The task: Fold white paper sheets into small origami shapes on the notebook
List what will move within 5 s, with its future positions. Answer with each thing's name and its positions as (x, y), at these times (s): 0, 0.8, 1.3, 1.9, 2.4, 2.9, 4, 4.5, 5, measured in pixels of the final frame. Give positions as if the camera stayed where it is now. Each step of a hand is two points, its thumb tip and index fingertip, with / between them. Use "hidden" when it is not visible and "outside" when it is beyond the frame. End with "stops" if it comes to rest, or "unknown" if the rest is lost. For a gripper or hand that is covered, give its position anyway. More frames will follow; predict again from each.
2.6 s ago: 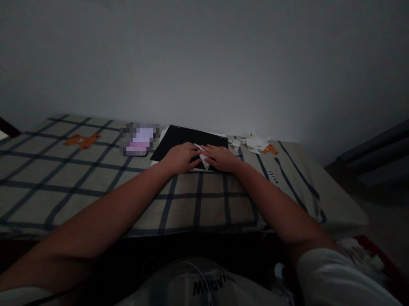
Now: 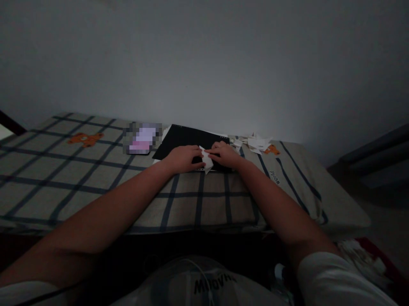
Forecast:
folded white paper: (206, 159) (204, 153) (204, 153) (200, 149) (200, 149) (199, 149) (200, 148) (202, 149) (206, 144)
left hand: (205, 165)/(204, 158) (204, 166)/(206, 152) (206, 168)/(205, 153) (206, 170)/(208, 153) (208, 171)/(208, 154) (207, 172)/(208, 156) (205, 175)/(208, 155) (206, 174)/(210, 154) (205, 161)/(208, 152)
right hand: (209, 156)/(204, 152) (210, 155)/(206, 154) (211, 157)/(210, 159) (211, 155)/(207, 156) (212, 157)/(212, 162) (212, 160)/(213, 165) (213, 156)/(212, 160) (211, 153)/(208, 152) (214, 149)/(216, 149)

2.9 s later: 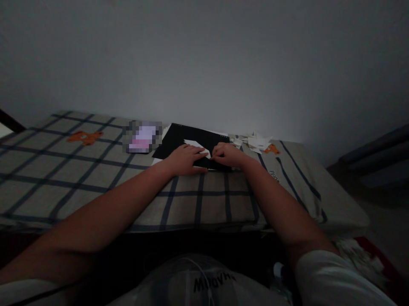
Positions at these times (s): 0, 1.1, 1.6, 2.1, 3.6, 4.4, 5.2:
left hand: (207, 171)/(208, 155) (205, 174)/(207, 155) (206, 173)/(210, 153) (205, 160)/(208, 152) (202, 155)/(203, 148) (203, 160)/(203, 158) (196, 152)/(196, 152)
right hand: (212, 159)/(213, 164) (213, 155)/(212, 159) (210, 152)/(208, 152) (214, 148)/(216, 148) (207, 154)/(211, 158) (207, 156)/(204, 150) (208, 156)/(205, 152)

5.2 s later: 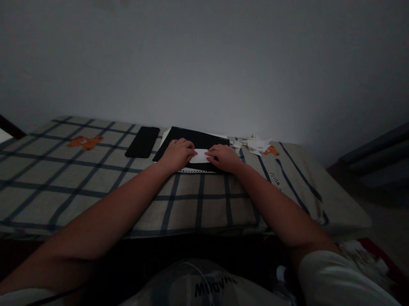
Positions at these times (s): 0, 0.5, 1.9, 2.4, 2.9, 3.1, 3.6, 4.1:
left hand: (196, 155)/(196, 155) (192, 152)/(179, 135) (200, 160)/(202, 156) (197, 160)/(201, 157) (201, 162)/(202, 159) stops
right hand: (208, 159)/(205, 155) (207, 159)/(205, 155) (207, 159)/(204, 156) (212, 161)/(205, 156) (209, 163)/(204, 160) (208, 161)/(205, 161) (210, 159)/(208, 160) (209, 157)/(212, 158)

